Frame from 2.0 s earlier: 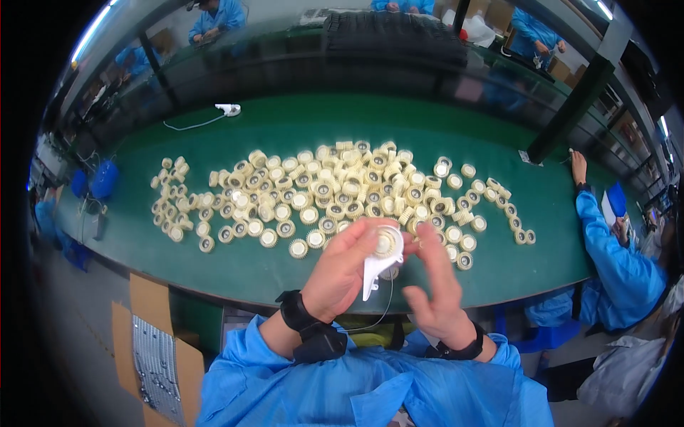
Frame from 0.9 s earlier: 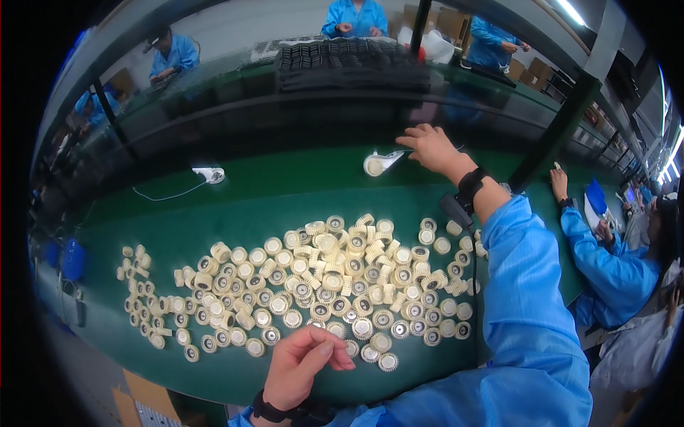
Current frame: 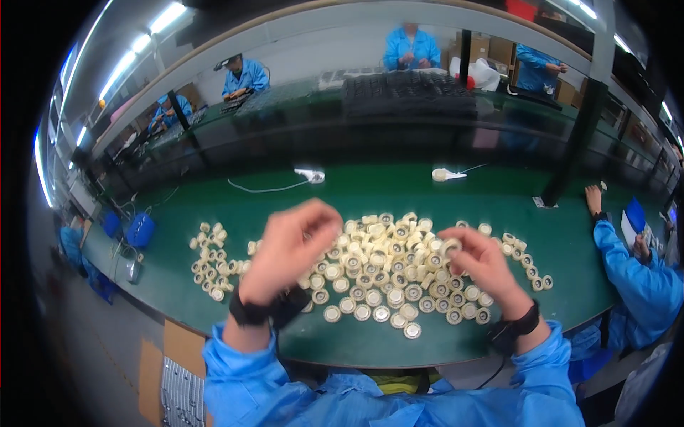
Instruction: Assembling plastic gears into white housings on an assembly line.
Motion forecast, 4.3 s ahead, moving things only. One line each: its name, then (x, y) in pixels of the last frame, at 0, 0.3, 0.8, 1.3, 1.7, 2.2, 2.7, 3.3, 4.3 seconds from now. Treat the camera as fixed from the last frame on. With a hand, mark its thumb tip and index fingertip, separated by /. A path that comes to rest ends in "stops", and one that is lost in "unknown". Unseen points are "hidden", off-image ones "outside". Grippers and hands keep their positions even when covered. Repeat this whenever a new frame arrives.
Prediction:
white housing with wire: (312, 175) (327, 174) (334, 176) (351, 178) (334, 145) (205, 207) (416, 319) (428, 332) (430, 338)
cream plastic gear: (451, 249) (438, 259) (441, 266) (436, 257) (437, 251) (433, 243) (469, 272) (441, 321) (439, 331)
left hand: (334, 227)/(335, 222) (324, 177)/(323, 153) (331, 184)/(329, 168) (348, 191)/(349, 171) (339, 157)/(330, 140) (237, 238)/(232, 156) (402, 294)/(425, 283) (421, 320)/(431, 309) (429, 328)/(433, 319)
right hand: (450, 253)/(441, 235) (441, 262)/(428, 247) (438, 275)/(433, 264) (433, 268)/(428, 245) (434, 262)/(428, 237) (429, 253)/(421, 231) (470, 282)/(464, 259) (442, 330)/(440, 307) (435, 345)/(444, 318)

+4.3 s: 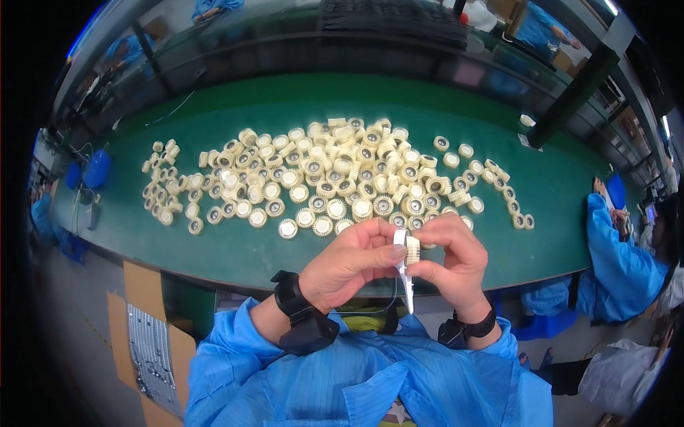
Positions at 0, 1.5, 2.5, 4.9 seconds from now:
white housing with wire: (402, 258) (477, 99) (543, 134) (543, 134)
cream plastic gear: (413, 250) (474, 101) (541, 134) (541, 134)
white housing with wire: hidden (219, 46) (219, 46) (564, 144)
cream plastic gear: hidden hidden (431, 122) (590, 143)
left hand: (400, 245)/(404, 236) (364, 210)/(381, 213) (357, 218)/(370, 225) (506, 131)/(515, 112)
right hand: (406, 268)/(418, 235) (488, 93)/(481, 92) (434, 135)/(435, 121) (612, 166)/(578, 100)

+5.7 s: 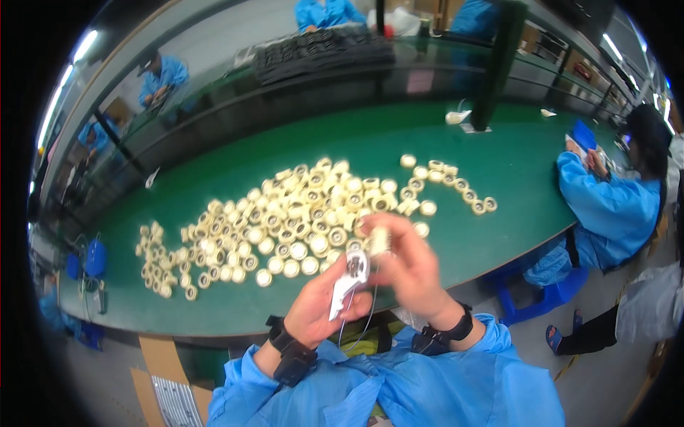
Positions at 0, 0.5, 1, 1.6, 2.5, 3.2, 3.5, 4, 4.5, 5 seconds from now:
white housing with wire: (351, 278) (328, 263) (330, 271) (340, 272) (350, 283) (349, 161) (298, 94) (293, 94) (286, 93) (274, 92)
cream plastic gear: (379, 241) (377, 229) (370, 255) (387, 243) (359, 277) (344, 157) (288, 98) hidden hidden hidden
white housing with wire: (152, 178) (152, 178) (152, 178) (152, 178) (152, 178) (152, 178) (152, 178) (152, 178) (136, 145) (164, 166)
left hand: (335, 256)/(371, 261) (322, 241)/(352, 230) (322, 246)/(362, 241) (335, 260)/(351, 243) (352, 280)/(360, 258) (280, 237)/(286, 210) (247, 248)/(257, 236) (239, 238)/(251, 231) (224, 224)/(228, 208) (182, 169)/(180, 150)
right hand: (377, 253)/(373, 225) (393, 231)/(376, 213) (379, 270)/(371, 239) (402, 248)/(383, 231) (370, 292)/(367, 265) (367, 180)/(344, 167) (313, 78)/(300, 79) (270, 124)/(251, 115) (233, 145)/(233, 139) (214, 172)/(209, 163)

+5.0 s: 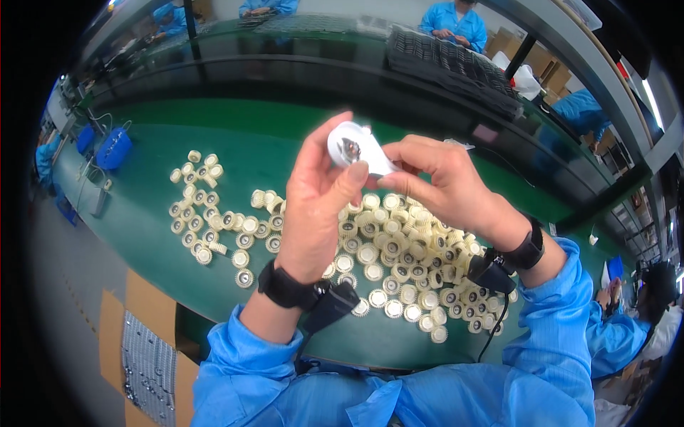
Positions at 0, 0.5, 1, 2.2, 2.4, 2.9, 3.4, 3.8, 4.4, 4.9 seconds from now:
white housing with wire: (358, 149) (384, 183) (384, 192) (407, 213) (407, 216) (417, 240) (390, 139) (390, 129) (419, 146) (419, 146)
cream plastic gear: hidden (429, 204) (435, 203) (417, 201) (416, 203) (421, 226) (385, 137) (386, 129) (416, 146) (416, 146)
left hand: (361, 161)/(346, 118) (356, 171)/(376, 154) (355, 176)/(389, 166) (400, 212)/(404, 183) (404, 217)/(406, 183) (416, 236)/(420, 209) (383, 185)/(370, 152) (389, 217)/(387, 196) (415, 236)/(417, 221) (456, 280)/(460, 272)
right hand: (387, 183)/(379, 164) (440, 206)/(422, 194) (437, 207)/(439, 196) (419, 221)/(416, 190) (418, 223)/(417, 192) (428, 251)/(426, 221) (404, 154)/(391, 120) (400, 140)/(388, 118) (572, 253)/(574, 223) (524, 274)/(540, 257)

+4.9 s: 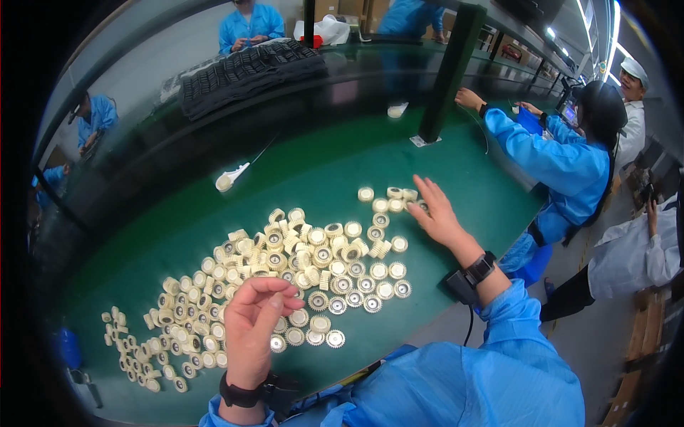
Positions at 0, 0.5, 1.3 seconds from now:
left hand: (279, 297)/(283, 284) (294, 291)/(302, 285) (291, 292)/(294, 280)
right hand: (410, 207)/(417, 178) (362, 197)/(363, 172) (315, 289)/(303, 265)

